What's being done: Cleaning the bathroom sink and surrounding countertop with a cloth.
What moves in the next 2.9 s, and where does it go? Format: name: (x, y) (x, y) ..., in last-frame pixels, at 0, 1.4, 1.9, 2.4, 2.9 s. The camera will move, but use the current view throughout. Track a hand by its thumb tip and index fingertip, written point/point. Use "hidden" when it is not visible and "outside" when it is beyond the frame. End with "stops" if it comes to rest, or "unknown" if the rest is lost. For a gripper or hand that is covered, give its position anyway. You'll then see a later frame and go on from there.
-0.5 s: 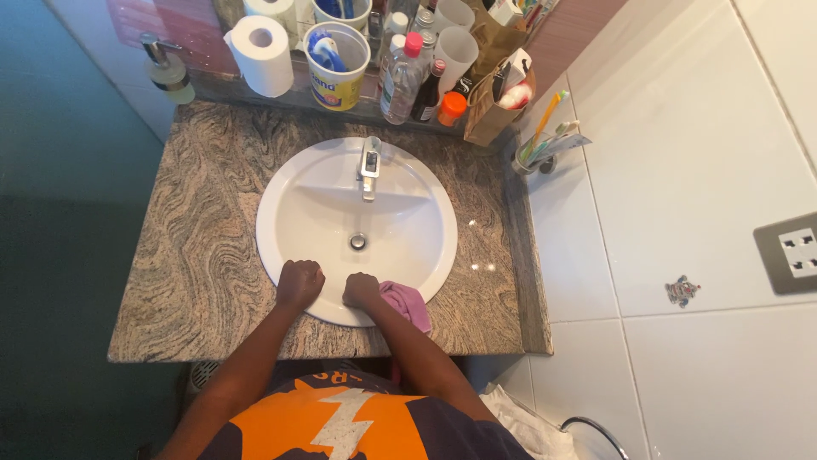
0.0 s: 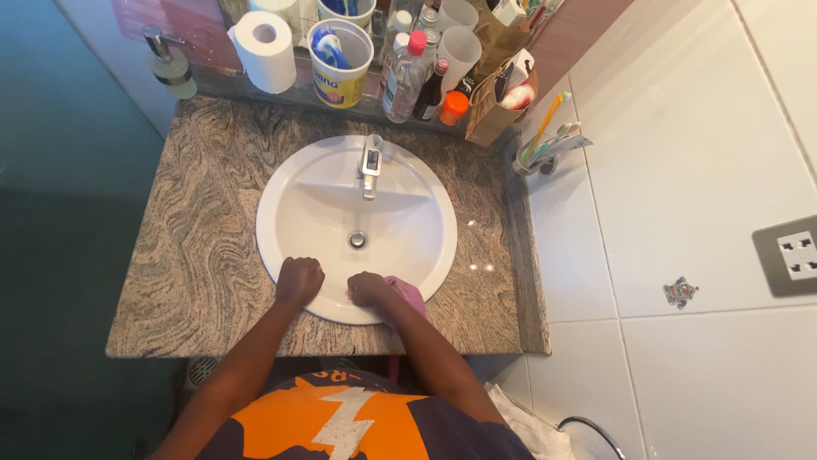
purple cleaning cloth: (407, 296) (377, 275) (389, 260) (366, 292) (344, 312)
left hand: (322, 269)/(318, 274) (340, 263)/(342, 262) (362, 226)/(362, 226) (340, 296)/(350, 289) (326, 274)/(326, 271)
right hand: (350, 296)/(352, 294) (386, 263)/(377, 257) (413, 228)/(405, 222) (400, 304)/(392, 300) (322, 305)/(331, 304)

